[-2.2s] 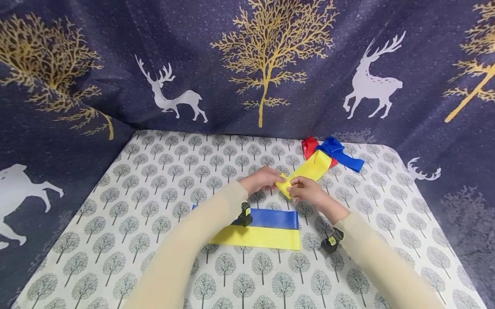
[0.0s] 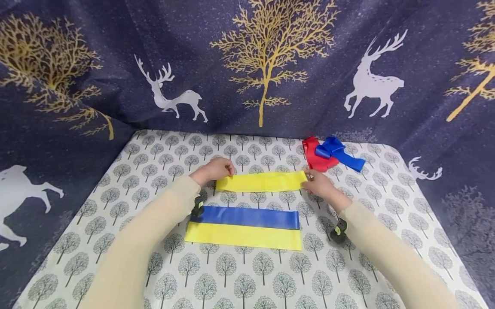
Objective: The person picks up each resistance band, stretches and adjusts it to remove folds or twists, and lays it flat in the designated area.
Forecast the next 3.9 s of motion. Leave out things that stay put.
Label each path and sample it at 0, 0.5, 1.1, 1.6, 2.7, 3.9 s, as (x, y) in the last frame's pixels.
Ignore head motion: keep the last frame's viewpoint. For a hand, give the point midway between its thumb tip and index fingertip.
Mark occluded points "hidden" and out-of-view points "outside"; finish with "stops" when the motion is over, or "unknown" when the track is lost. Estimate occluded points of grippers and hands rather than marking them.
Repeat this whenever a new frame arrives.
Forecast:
yellow resistance band: (261, 182) (268, 182) (257, 183) (230, 182) (209, 184) (244, 185)
left hand: (231, 175) (262, 179) (245, 178) (195, 171) (166, 177) (197, 178)
right hand: (303, 178) (302, 178) (300, 177) (284, 175) (257, 181) (290, 183)

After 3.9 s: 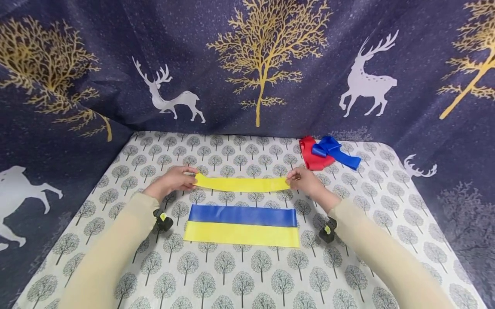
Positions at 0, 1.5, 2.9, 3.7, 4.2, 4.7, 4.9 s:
yellow resistance band: (242, 185) (243, 194) (242, 199) stops
left hand: (195, 177) (196, 189) (195, 196) (196, 193) (199, 173) (213, 161) (221, 156)
right hand: (287, 182) (289, 194) (288, 200) (289, 196) (297, 187) (308, 169) (318, 159)

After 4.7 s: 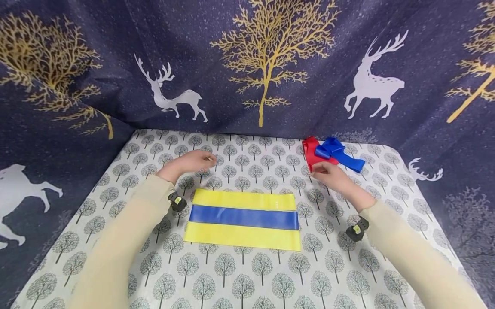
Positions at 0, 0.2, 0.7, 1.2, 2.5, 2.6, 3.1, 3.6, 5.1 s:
blue resistance band: (336, 151) (336, 151) (336, 151) (333, 149) (331, 149) (328, 149) (311, 165) (296, 170) (248, 174)
left hand: (215, 161) (223, 156) (248, 149) (268, 153) (293, 156) (295, 155) (290, 160) (278, 163) (220, 165)
right hand: (311, 171) (321, 161) (335, 150) (349, 160) (340, 149) (332, 150) (288, 177) (275, 189) (279, 165)

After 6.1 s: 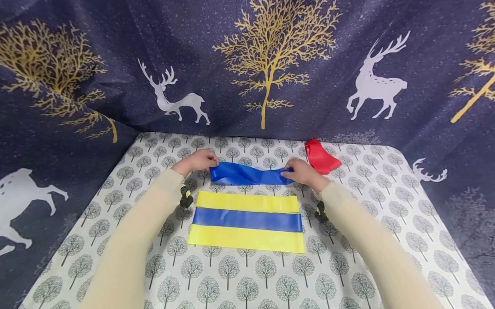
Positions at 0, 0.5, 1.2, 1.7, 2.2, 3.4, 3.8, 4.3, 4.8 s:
blue resistance band: (251, 175) (255, 167) (258, 170) (255, 176) (255, 175) (259, 164) (260, 165) (257, 171) (256, 168)
left hand: (216, 164) (213, 165) (215, 165) (213, 169) (215, 165) (217, 151) (224, 160) (220, 165) (216, 158)
right hand: (283, 174) (295, 169) (300, 176) (295, 177) (294, 174) (297, 172) (302, 165) (300, 164) (294, 167)

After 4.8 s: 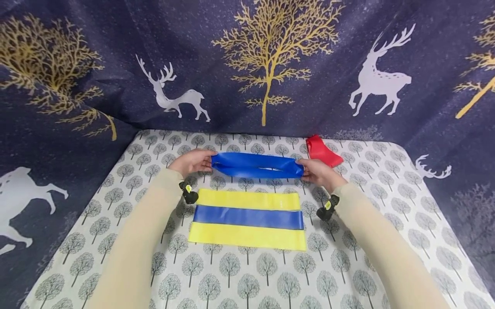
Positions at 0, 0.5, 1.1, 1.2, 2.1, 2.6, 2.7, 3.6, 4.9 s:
blue resistance band: (257, 166) (257, 168) (255, 173) (254, 175) (252, 175) (252, 176) (252, 176) (249, 183) (248, 185)
left hand: (216, 155) (216, 162) (213, 164) (213, 165) (208, 174) (206, 174) (205, 175) (202, 181) (200, 183)
right hand: (295, 164) (292, 165) (293, 171) (294, 171) (296, 176) (296, 178) (297, 179) (297, 188) (298, 189)

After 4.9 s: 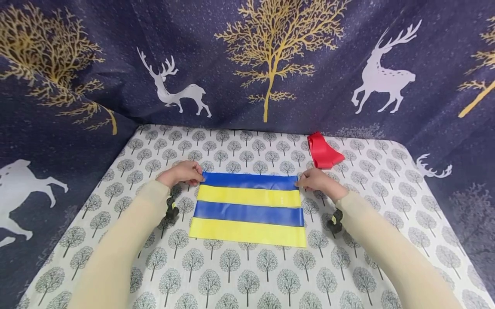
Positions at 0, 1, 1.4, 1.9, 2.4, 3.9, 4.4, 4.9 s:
red resistance band: (323, 152) (323, 152) (320, 151) (319, 154) (313, 148) (278, 159) (266, 162) (270, 162)
left hand: (201, 179) (219, 153) (237, 148) (254, 145) (276, 147) (242, 146) (233, 154) (269, 156)
right hand: (299, 186) (320, 159) (325, 159) (321, 162) (304, 147) (310, 166) (299, 163) (301, 162)

